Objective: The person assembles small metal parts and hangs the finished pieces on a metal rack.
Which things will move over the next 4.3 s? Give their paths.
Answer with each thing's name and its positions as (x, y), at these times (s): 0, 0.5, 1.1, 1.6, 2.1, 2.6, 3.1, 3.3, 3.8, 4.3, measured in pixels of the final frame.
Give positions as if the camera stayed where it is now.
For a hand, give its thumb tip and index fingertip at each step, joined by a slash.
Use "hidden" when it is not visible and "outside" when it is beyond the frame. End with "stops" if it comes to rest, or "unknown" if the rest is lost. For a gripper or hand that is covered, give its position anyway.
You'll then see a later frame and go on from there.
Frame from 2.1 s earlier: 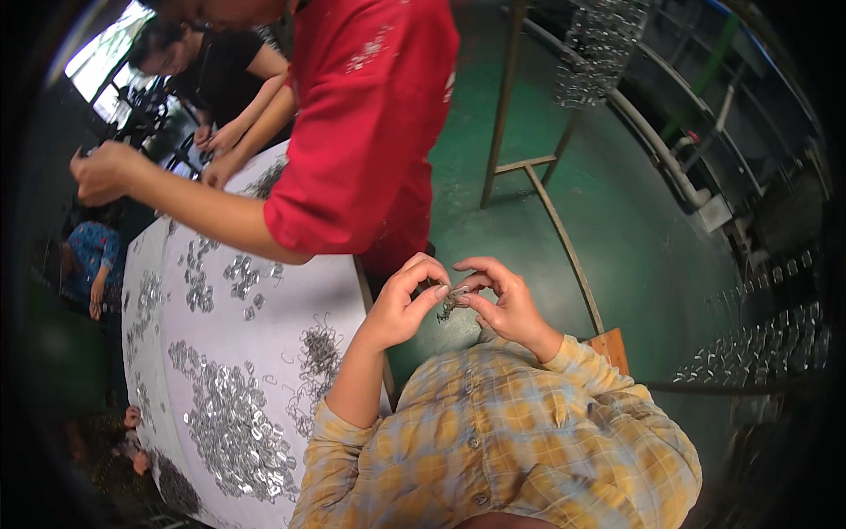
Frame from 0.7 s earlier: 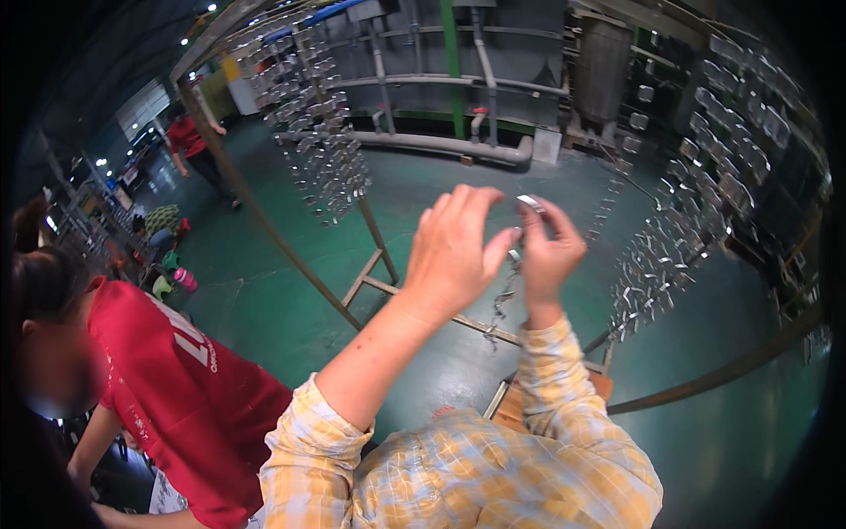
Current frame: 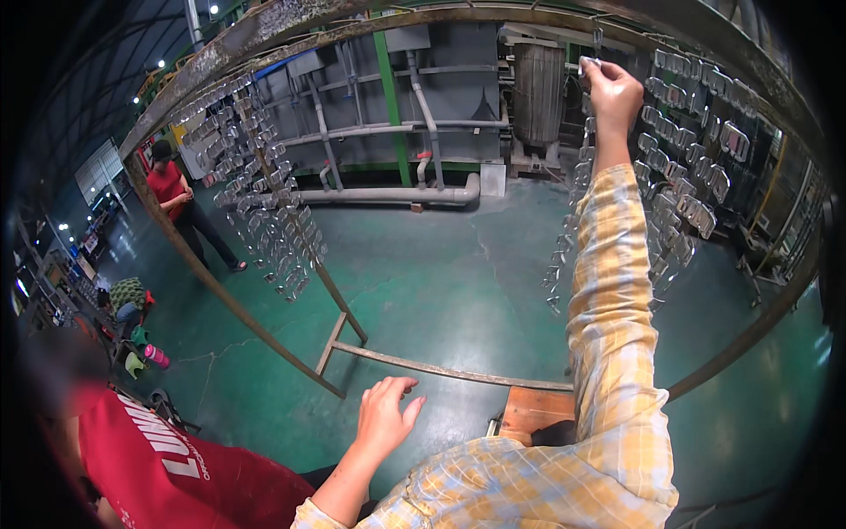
long chain of metal buckles: (578, 192) (587, 158) (587, 188) hidden hidden hidden hidden hidden hidden hidden
left hand: (423, 401)/(414, 384) (418, 400)/(409, 386) (414, 413)/(405, 399) (405, 443)/(394, 433) (403, 520)/(398, 519) outside outside outside outside outside
right hand: (588, 61)/(596, 65) (598, 23)/(605, 29) (609, 26)/(615, 31) (601, 65)/(611, 68) (342, 465)/(340, 466) outside outside outside stops

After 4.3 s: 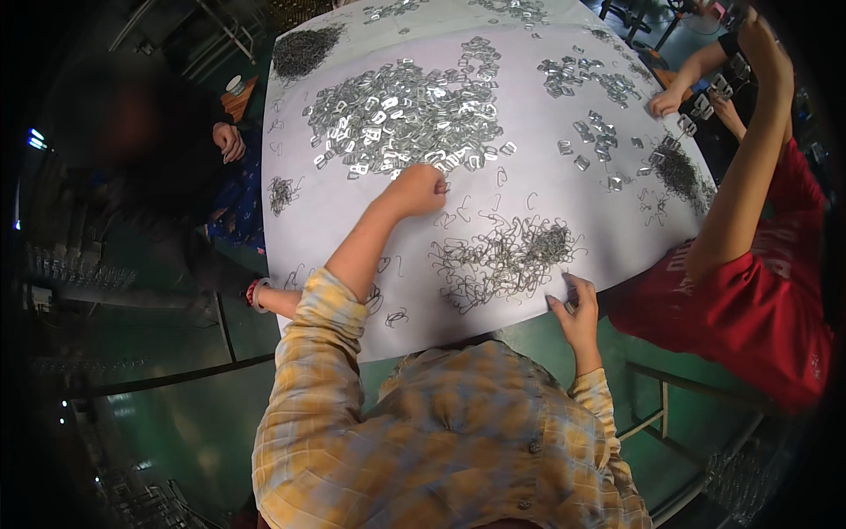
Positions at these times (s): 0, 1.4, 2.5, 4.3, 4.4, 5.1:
left hand: (436, 203)/(435, 199) (402, 288)/(403, 284) (426, 256)/(425, 255) (349, 303)/(348, 299) (354, 306)/(353, 302) (349, 302)/(348, 293)
right hand: (551, 300)/(566, 276) (554, 300)/(568, 276) (553, 301)/(566, 277) (605, 218)/(615, 212) stops

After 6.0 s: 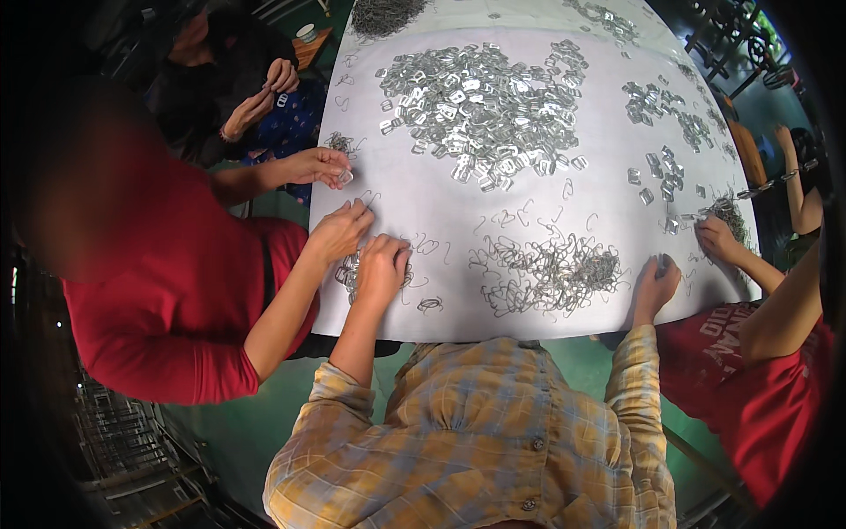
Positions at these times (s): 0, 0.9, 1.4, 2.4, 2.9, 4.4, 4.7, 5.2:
silver metal buckle: (671, 226) (671, 226) (671, 226) (671, 226) (671, 226) (671, 226) (671, 229) (655, 219)
left hand: (409, 254)/(406, 247) (416, 284)/(413, 286) (433, 302)/(424, 296) (470, 222)/(470, 219) (469, 222)/(466, 220) (468, 226)/(466, 228) (472, 220)/(468, 219) (554, 217)/(552, 216)
right hand: (655, 258)/(664, 256) (654, 256)/(663, 254) (654, 257)/(663, 255) (654, 260)/(664, 259) (655, 259)/(664, 257) (652, 256)/(662, 254) (659, 233)/(673, 230) (651, 225)/(652, 222)

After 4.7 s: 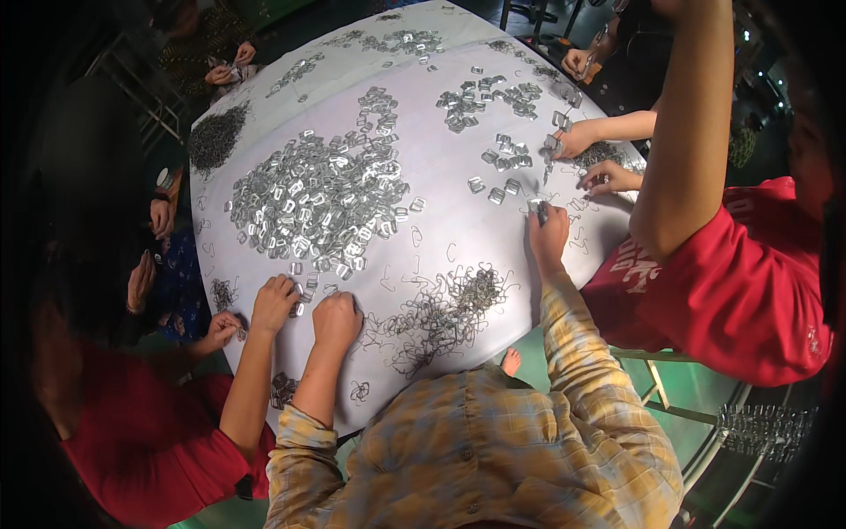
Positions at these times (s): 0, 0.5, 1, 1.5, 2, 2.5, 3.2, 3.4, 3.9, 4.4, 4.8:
silver metal buckle: (537, 208) (506, 217) (456, 258) (448, 257) (445, 261) (442, 263) (434, 261) (431, 262) stops
silver metal buckle: (496, 196) (496, 196) (496, 196) (496, 196) (496, 196) (496, 196) (496, 196) (496, 196) (468, 216) (432, 253) (453, 240)
small wire hook: hidden (410, 275) (446, 251) (438, 254) (436, 256) (434, 257) (424, 255) (423, 255) (428, 255) (430, 267) (451, 249)
left hand: (352, 307)/(348, 308) (408, 275)/(406, 275) (445, 252)/(440, 250) (436, 255)/(432, 255) (435, 257)/(430, 260) (431, 254)/(427, 258) (421, 255)/(417, 257) (420, 255)/(416, 257) (429, 257)/(426, 258) (423, 276)/(419, 270) (366, 356)/(367, 353)
right hand: (531, 215)/(543, 204) (511, 220)/(512, 216) (462, 263)/(462, 255) (455, 269)/(458, 262) (457, 272)/(459, 263) (452, 271)/(457, 260) (461, 261)/(466, 253) (500, 214)/(509, 204) (464, 228)/(465, 216) (442, 261)/(440, 246) (472, 245)/(471, 231)

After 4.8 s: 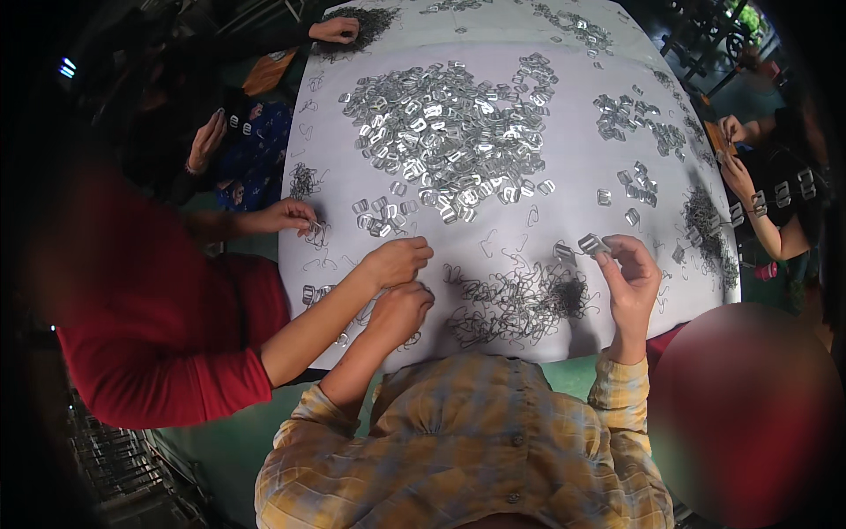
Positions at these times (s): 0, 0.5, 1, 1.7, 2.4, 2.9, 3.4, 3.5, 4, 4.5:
silver metal buckle: (564, 251) (577, 264) (580, 290) (587, 297) (586, 305) (586, 287) (565, 266) (563, 267) (577, 277) (610, 280)
silver metal buckle: (591, 245) (598, 256) (598, 283) (612, 307) (634, 328) (637, 304) (618, 277) (616, 277) (620, 275) (656, 280)
silver metal buckle: (632, 216) (632, 216) (632, 216) (632, 216) (632, 216) (632, 216) (632, 216) (631, 216) (614, 217) (649, 256)
small wire hook: hidden hidden hidden hidden (590, 282) (587, 267) (562, 249) (561, 251) (586, 254) (627, 258)
left hand: (430, 306)/(431, 303) (386, 289)/(384, 276) (421, 298)/(418, 297) (400, 258)/(401, 257) (586, 287)/(586, 279) (579, 258)/(581, 255) (559, 247)/(558, 244) (558, 250)/(557, 246) (583, 252)/(581, 247) (622, 257)/(622, 251)
right hand: (597, 257)/(602, 243) (607, 265)/(613, 252) (606, 293)/(614, 278) (615, 306)/(625, 293) (598, 302)/(614, 278) (590, 288)/(605, 266) (609, 242)/(615, 233) (621, 226)/(630, 221) (617, 222)/(619, 211) (644, 263)/(660, 237)

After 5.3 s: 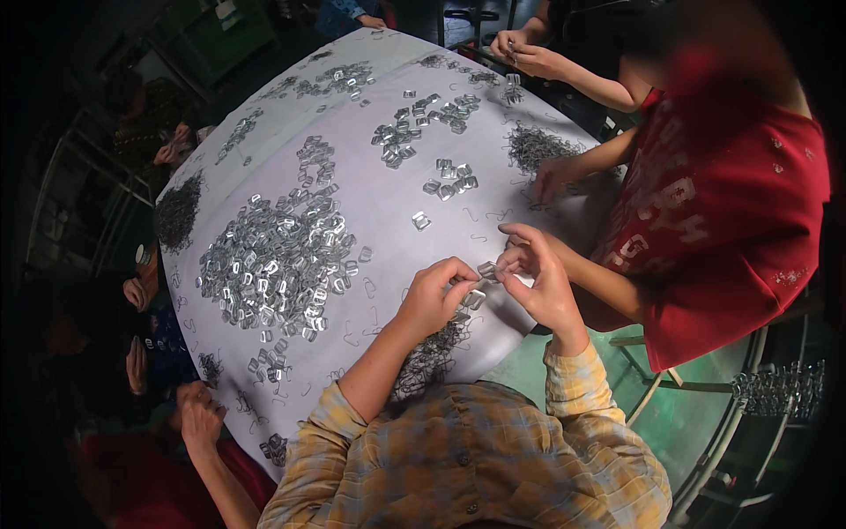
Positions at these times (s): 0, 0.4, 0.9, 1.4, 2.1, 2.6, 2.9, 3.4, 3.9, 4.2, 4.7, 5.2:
silver metal buckle: (461, 315) (530, 268) (507, 259) (466, 269) (419, 259) (429, 290) (480, 295) (469, 281) (459, 287) (467, 312) (476, 298) (480, 281)
silver metal buckle: (473, 299) (528, 260) (505, 250) (467, 263) (419, 254) (428, 276) (463, 280) (456, 273) (466, 276) (474, 294) (484, 275) (490, 273)
silver metal buckle: (488, 271) (531, 253) (517, 250) (474, 257) (420, 250) (432, 264) (455, 266) (452, 270) (469, 272) (477, 274) (485, 269) (498, 268)
silver metal buckle: (420, 221) (420, 221) (420, 221) (420, 221) hidden hidden hidden hidden (486, 243) (489, 259) (493, 260) (516, 246)
small wire hook: hidden (480, 239) (467, 240) (463, 251) (410, 244) (419, 253) (442, 254) (439, 258) (461, 261) (470, 261) (479, 262) (500, 256)
left hand: (471, 285)/(469, 279) (472, 243)/(470, 242) (460, 243)/(460, 241) (462, 257)/(459, 252) (403, 248)/(403, 244) (408, 253)/(408, 250) (429, 255)/(427, 250) (433, 258)/(432, 255) (453, 262)/(452, 258) (466, 263)/(465, 256) (477, 268)/(477, 259) (488, 260)/(489, 249)
right hand: (503, 277)/(501, 230) (535, 267)/(546, 225) (515, 260)/(530, 216) (478, 266)/(479, 223) (412, 243)/(415, 213) (419, 249)/(415, 228) (427, 250)/(421, 231) (433, 243)/(429, 232) (487, 244)/(484, 235) (492, 260)/(490, 246) (494, 264)/(494, 248) (519, 248)/(519, 231)

